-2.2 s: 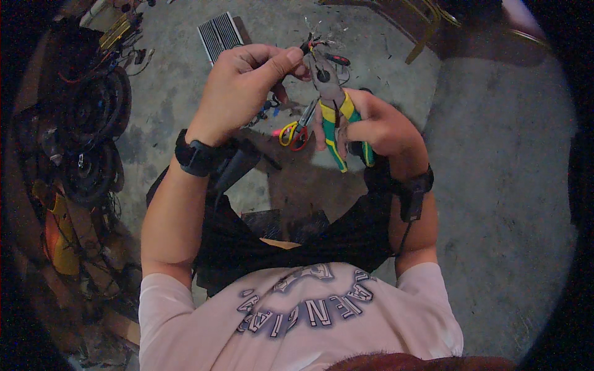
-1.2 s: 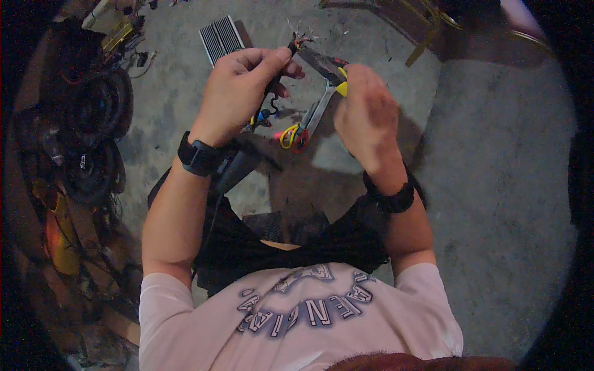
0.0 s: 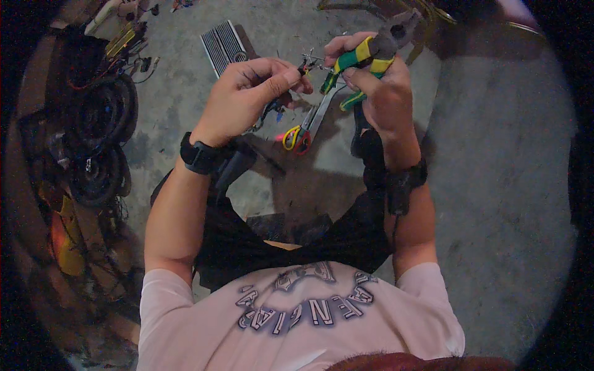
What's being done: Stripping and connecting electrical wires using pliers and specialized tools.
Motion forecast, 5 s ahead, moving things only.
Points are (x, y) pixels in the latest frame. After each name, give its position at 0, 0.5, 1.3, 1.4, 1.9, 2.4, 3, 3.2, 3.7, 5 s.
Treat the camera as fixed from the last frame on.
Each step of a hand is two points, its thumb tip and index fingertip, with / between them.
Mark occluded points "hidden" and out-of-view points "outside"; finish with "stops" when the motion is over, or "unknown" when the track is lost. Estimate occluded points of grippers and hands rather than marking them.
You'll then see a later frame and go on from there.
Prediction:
green and yellow handled pliers: (373, 53) (364, 42) (359, 39) (367, 38) (364, 58) (354, 70) (342, 91) (339, 101) (333, 113) (333, 111)
black multi-wire cable harness: (301, 71) (309, 77) (311, 85) (318, 81) (306, 81) (302, 84) (279, 83) (280, 87) (283, 90) (287, 83)
left hand: (295, 74)/(302, 85) (301, 77)/(302, 86) (304, 84)/(300, 93) (308, 86)/(301, 95) (313, 94)/(303, 88) (312, 86)/(299, 85) (294, 82)/(283, 82) (296, 81)/(283, 81) (286, 89)/(283, 81) (293, 88)/(281, 72)
right hand: (351, 72)/(345, 45) (346, 64)/(333, 42) (329, 56)/(334, 42) (331, 64)/(333, 48) (335, 63)/(340, 61) (321, 75)/(328, 68) (336, 108)/(335, 89) (349, 118)/(339, 86) (348, 130)/(332, 101) (337, 131)/(329, 99)

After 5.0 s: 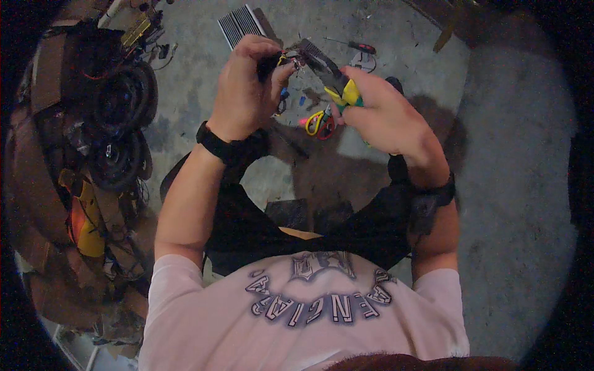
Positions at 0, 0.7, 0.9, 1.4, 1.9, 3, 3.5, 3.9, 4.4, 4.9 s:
green and yellow handled pliers: (342, 90) (332, 69) (335, 56) (361, 56) (352, 101) (346, 130) (347, 131) (343, 135) (336, 122) (320, 89)
black multi-wire cable harness: (281, 59) (269, 47) (268, 43) (273, 64) (275, 75) (284, 93) (290, 104) (287, 109) (280, 90) (267, 59)
left hand: (290, 65)/(271, 47) (282, 51)/(281, 55) (275, 46)/(289, 64) (281, 72)/(290, 67) (274, 80)/(284, 67) (284, 102)/(292, 80) (281, 111)/(302, 89) (279, 118)/(300, 92) (283, 98)/(293, 69) (269, 68)/(275, 67)
right hand: (346, 113)/(337, 77) (330, 88)/(334, 66) (338, 69)/(340, 46) (368, 64)/(363, 36) (364, 123)/(335, 98) (356, 155)/(337, 136) (360, 151)/(339, 134) (355, 161)/(333, 145) (344, 145)/(331, 138) (317, 105)/(320, 90)

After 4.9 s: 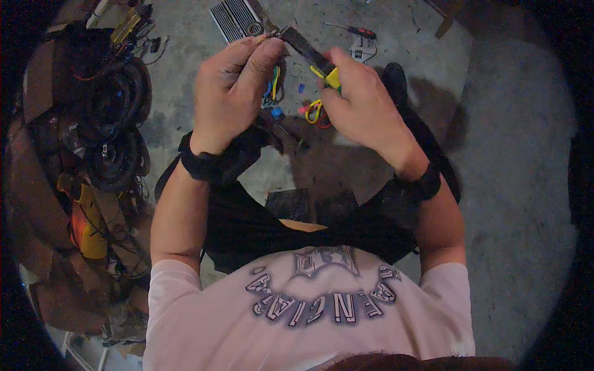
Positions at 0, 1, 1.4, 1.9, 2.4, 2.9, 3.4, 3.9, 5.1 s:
green and yellow handled pliers: (326, 71) (340, 108) (339, 108) (330, 92) (330, 70) (362, 46) (352, 26) (374, 36) (409, 87)
black multi-wire cable harness: (273, 39) (283, 67) (290, 69) (283, 53) (277, 44) (294, 52) (290, 37) (308, 38) (354, 75)
left hand: (275, 47)/(281, 48) (281, 72)/(298, 45) (285, 79)/(306, 44) (290, 59)/(297, 32) (286, 48)/(301, 64) (293, 61)/(304, 34) (300, 47)/(306, 38) (320, 49)/(321, 24) (360, 82)/(354, 76)
right hand: (323, 87)/(326, 72) (347, 135)/(330, 112) (346, 134)/(329, 121) (327, 114)/(320, 103) (333, 79)/(335, 48) (345, 69)/(329, 41) (319, 24)/(307, 22) (332, 46)/(330, 26) (374, 82)/(376, 73)

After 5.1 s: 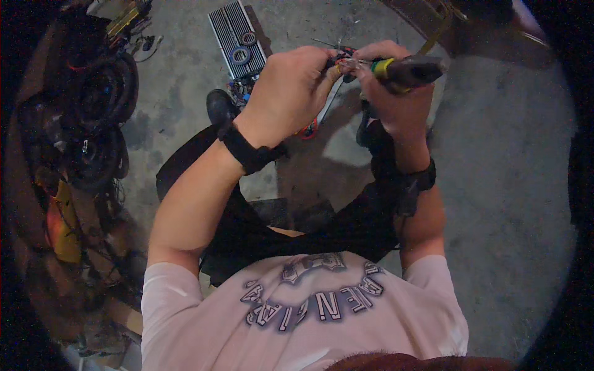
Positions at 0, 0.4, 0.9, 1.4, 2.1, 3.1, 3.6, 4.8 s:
green and yellow handled pliers: (394, 72) (384, 77) (375, 59) (378, 59) (376, 46) (346, 65) (333, 71) (361, 38)
black multi-wire cable harness: (337, 61) (333, 58) (317, 48) (320, 33) (308, 23) (298, 23) (294, 27) (280, 27)
left hand: (343, 69)/(336, 63) (327, 70)/(333, 55) (317, 68)/(323, 48) (316, 49)/(329, 29) (302, 38)/(310, 24) (296, 36)/(298, 25) (291, 41)/(292, 30) (279, 39)/(279, 30)
right hand: (357, 68)/(359, 59) (340, 72)/(351, 59) (334, 52)/(345, 48) (332, 46)/(341, 35) (329, 44)/(339, 26) (327, 63)/(326, 29) (331, 58)/(318, 33) (328, 38)/(328, 21)

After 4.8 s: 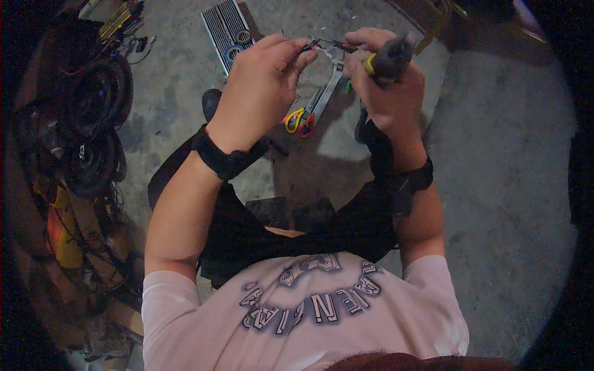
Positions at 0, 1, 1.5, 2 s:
green and yellow handled pliers: (382, 63) (342, 86) (342, 91) (361, 68)
right hand: (353, 60)/(354, 43) (327, 63)/(320, 67) (335, 72)/(327, 54) (323, 69)/(326, 54)

